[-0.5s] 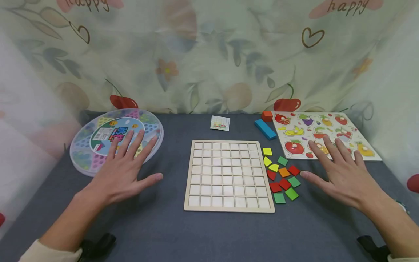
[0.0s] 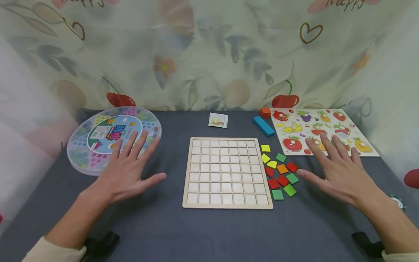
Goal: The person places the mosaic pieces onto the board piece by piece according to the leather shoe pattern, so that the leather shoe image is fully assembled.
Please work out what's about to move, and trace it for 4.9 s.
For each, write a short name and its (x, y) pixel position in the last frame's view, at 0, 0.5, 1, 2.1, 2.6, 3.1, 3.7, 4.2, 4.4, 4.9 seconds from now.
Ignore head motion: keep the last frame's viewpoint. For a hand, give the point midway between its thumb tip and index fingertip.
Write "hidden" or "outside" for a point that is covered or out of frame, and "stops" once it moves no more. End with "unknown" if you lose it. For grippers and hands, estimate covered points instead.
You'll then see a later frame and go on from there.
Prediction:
yellow quarter-circle tile: (272, 164) (272, 164) (271, 163) (251, 155) (218, 157) (205, 165) stops
left hand: (163, 154) (181, 156) (193, 165) (193, 167) unknown
right hand: (299, 155) (283, 154) (269, 163) (248, 154) (219, 155) (206, 163) (207, 164) (223, 157) (239, 156) (262, 157)

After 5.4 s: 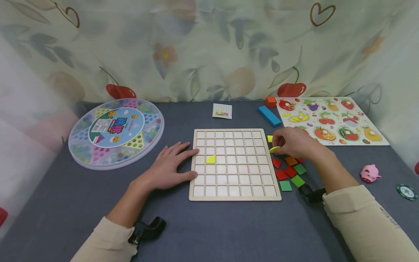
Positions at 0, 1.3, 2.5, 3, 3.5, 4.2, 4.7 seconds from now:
yellow quarter-circle tile: (274, 149) (231, 159) stops
yellow square tile: (270, 138) (270, 138) hidden (272, 139) (272, 139) (264, 140) (238, 151)
right hand: (272, 149) (228, 156) (243, 147) (266, 138) (269, 139) (260, 138) (236, 149)

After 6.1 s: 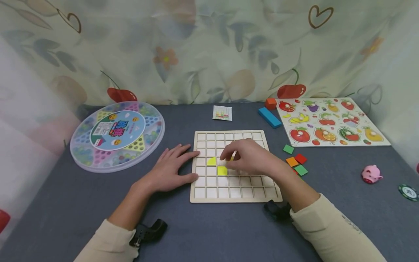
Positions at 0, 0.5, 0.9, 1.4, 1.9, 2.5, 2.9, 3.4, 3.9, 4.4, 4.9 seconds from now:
orange square tile: (292, 162) (291, 161) (290, 161) (292, 161) (259, 156) (218, 167) (211, 169) stops
right hand: (224, 162) (255, 155) (281, 157) (287, 160) (255, 153) (218, 163) (211, 166) (212, 168) (210, 169) (223, 168) (258, 169)

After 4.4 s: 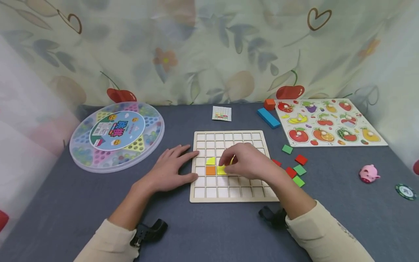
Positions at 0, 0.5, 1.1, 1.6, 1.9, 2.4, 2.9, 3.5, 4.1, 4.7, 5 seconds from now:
green square tile: (286, 186) (286, 186) (285, 187) (282, 181) (259, 175) (218, 176) (211, 181) stops
right hand: (223, 168) (257, 169) (280, 186) (276, 182) (255, 173) (218, 174) (212, 177) (219, 176) (263, 169) (275, 173) (277, 174)

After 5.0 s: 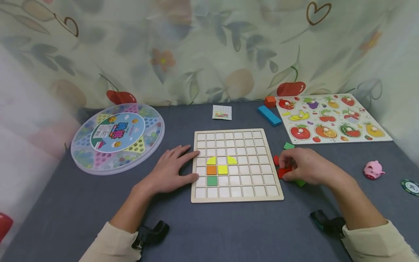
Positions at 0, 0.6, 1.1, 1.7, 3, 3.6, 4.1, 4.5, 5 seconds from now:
red square tile: (283, 172) (255, 164) (224, 175) (222, 181) stops
red square tile: hidden hidden hidden hidden (291, 170) (291, 169) (280, 165) (259, 166) (237, 177)
right hand: (278, 172) (252, 163) (223, 172) (220, 176) (279, 167) (285, 169) (273, 165) (253, 165) (234, 174)

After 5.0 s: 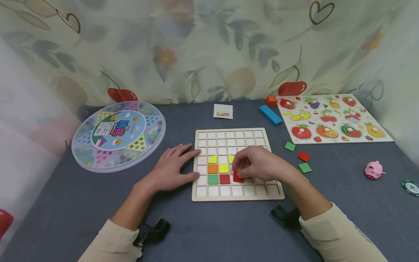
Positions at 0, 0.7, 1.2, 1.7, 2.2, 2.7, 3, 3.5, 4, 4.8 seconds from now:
light green square tile: (303, 180) (303, 180) (303, 180) (303, 180) (302, 180) (285, 173) (260, 172) (247, 178) stops
right hand: (235, 173) (233, 176) (248, 169) (280, 173) (297, 181) (278, 172) (256, 170) (245, 175) (243, 174) (286, 165)

